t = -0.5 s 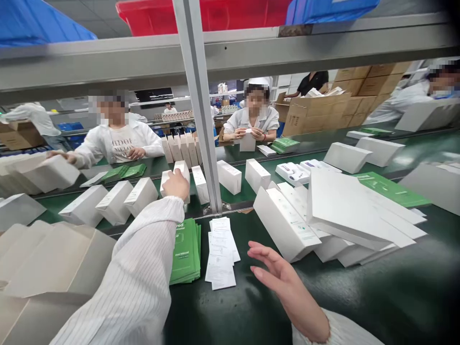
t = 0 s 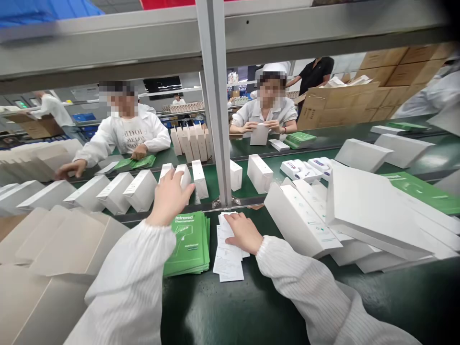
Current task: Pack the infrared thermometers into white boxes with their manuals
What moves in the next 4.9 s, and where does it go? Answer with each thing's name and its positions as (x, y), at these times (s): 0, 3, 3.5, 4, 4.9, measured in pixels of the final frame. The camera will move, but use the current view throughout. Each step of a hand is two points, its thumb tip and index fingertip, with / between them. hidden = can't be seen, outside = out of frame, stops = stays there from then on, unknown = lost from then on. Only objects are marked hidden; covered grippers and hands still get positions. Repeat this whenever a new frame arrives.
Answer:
green thermometer manual: (186, 242) hidden hidden (239, 278) hidden
white paper leaflet: (230, 255) hidden hidden (220, 272) hidden
infrared thermometer in white tray: hidden (246, 177) (243, 173) (261, 166) (232, 339)
right hand: (228, 242)/(223, 218) (239, 190)/(258, 171) (233, 182)/(249, 168) (258, 187)/(285, 163) (314, 344)/(243, 304)

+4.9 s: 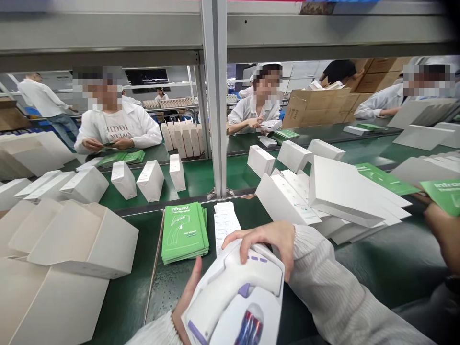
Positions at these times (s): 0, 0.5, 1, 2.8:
infrared thermometer in white tray: (237, 297) (235, 297) (245, 303) (244, 265)
white product box: (57, 305) (57, 305) (57, 305) (159, 325)
right hand: (302, 291)/(246, 269) (268, 256)/(235, 226) (241, 259)/(232, 257) (248, 215)/(239, 227)

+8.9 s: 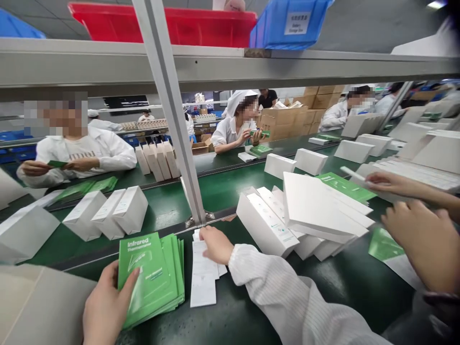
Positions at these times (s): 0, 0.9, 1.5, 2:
green thermometer manual: (144, 276) (225, 299) (226, 277) (226, 283)
white paper leaflet: (203, 273) (204, 304) (209, 287) (208, 289)
left hand: (137, 265)/(127, 263) (201, 291)/(200, 270) (206, 275)/(202, 262) (205, 281)/(204, 266)
right hand: (205, 255)/(200, 242) (202, 270)/(204, 263) (214, 258)/(214, 245) (212, 261)/(210, 253)

